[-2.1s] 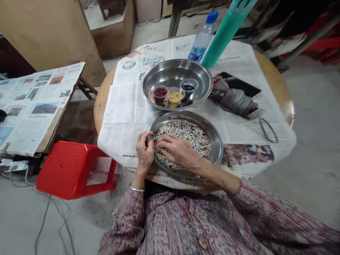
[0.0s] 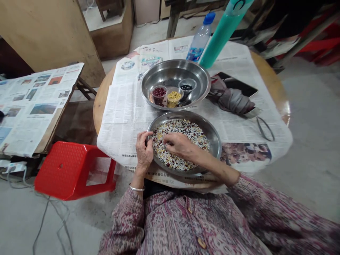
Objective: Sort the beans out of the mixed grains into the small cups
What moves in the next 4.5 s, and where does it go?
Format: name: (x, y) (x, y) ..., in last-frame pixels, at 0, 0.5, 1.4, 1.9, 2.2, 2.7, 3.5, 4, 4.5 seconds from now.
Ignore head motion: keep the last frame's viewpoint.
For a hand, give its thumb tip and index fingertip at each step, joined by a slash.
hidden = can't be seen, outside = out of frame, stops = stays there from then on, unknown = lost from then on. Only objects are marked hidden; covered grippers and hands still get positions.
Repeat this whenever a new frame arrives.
right hand: (168, 144)/(164, 147) (176, 144)/(171, 144) (185, 156)/(179, 160) (167, 144)/(164, 146) (158, 139)/(155, 141) (180, 124)/(174, 123) (180, 135)/(176, 136) (167, 162)/(164, 163) (191, 136)/(185, 135)

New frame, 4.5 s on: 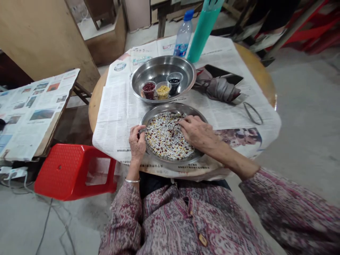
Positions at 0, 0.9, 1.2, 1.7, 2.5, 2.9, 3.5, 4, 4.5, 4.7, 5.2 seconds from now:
right hand: (182, 127)/(177, 127) (175, 145)/(171, 144) (169, 139)/(163, 141) (155, 125)/(154, 121) (173, 126)/(171, 124) (155, 129)/(153, 131) (167, 92)/(164, 94) (174, 80)/(173, 80) stops

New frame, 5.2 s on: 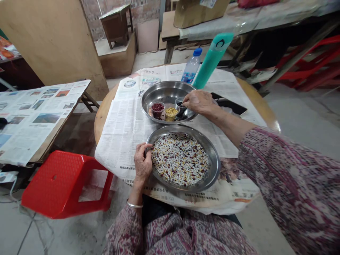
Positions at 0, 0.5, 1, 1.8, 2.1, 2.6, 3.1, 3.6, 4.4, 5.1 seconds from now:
left hand: (148, 151)/(152, 147) (148, 151)/(152, 147) (148, 150)/(152, 146) (174, 153)/(179, 150) (194, 182)/(200, 179) (176, 148)/(173, 138) (185, 168)/(191, 172) (172, 157)/(174, 159) (196, 165)/(199, 168) (183, 162)/(180, 150)
right hand: (184, 102)/(184, 103) (186, 101)/(184, 103) (181, 143)/(176, 143) (202, 159)/(196, 160) (204, 159)/(199, 161) (205, 159)/(199, 161) (205, 158)/(200, 161) (205, 159)/(201, 161) (211, 158)/(204, 156) (212, 157)/(207, 152)

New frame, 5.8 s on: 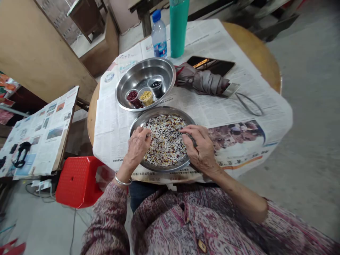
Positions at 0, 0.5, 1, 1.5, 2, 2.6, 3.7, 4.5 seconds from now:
left hand: (147, 136)/(150, 134) (164, 136)/(169, 135) (156, 160)/(161, 163) (161, 143)/(163, 135) (171, 158)/(176, 162) (177, 140)/(172, 119) (180, 146)/(183, 138) (163, 151)/(162, 140)

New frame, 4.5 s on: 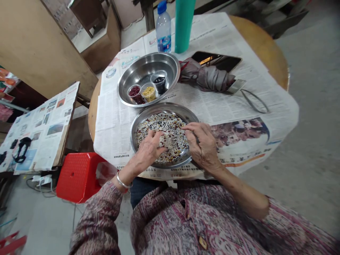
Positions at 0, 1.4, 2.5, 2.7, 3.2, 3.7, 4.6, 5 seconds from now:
left hand: (165, 147)/(164, 137) (166, 129)/(172, 123) (170, 130)/(166, 116) (172, 139)/(172, 123) (182, 152)/(188, 140) (150, 125)/(153, 123) (166, 125)/(164, 116) (187, 147)/(189, 128)

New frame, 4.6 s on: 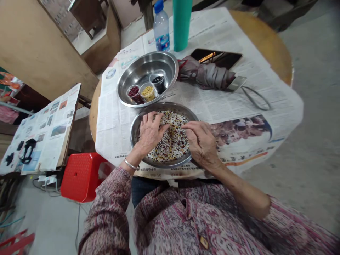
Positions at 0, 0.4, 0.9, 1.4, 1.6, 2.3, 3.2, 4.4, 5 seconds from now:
left hand: (166, 124)/(163, 115) (187, 146)/(189, 127) (150, 131)/(155, 126) (181, 149)/(184, 142) (155, 142)/(160, 141) (139, 128)/(140, 120) (135, 129)/(139, 124) stops
right hand: (187, 131)/(180, 129) (188, 131)/(180, 130) (186, 131)/(180, 129) (189, 131)/(181, 129) (188, 130)/(181, 129) (175, 157)/(173, 163) (148, 143)/(147, 144) (165, 131)/(160, 132) (155, 131)/(151, 132)

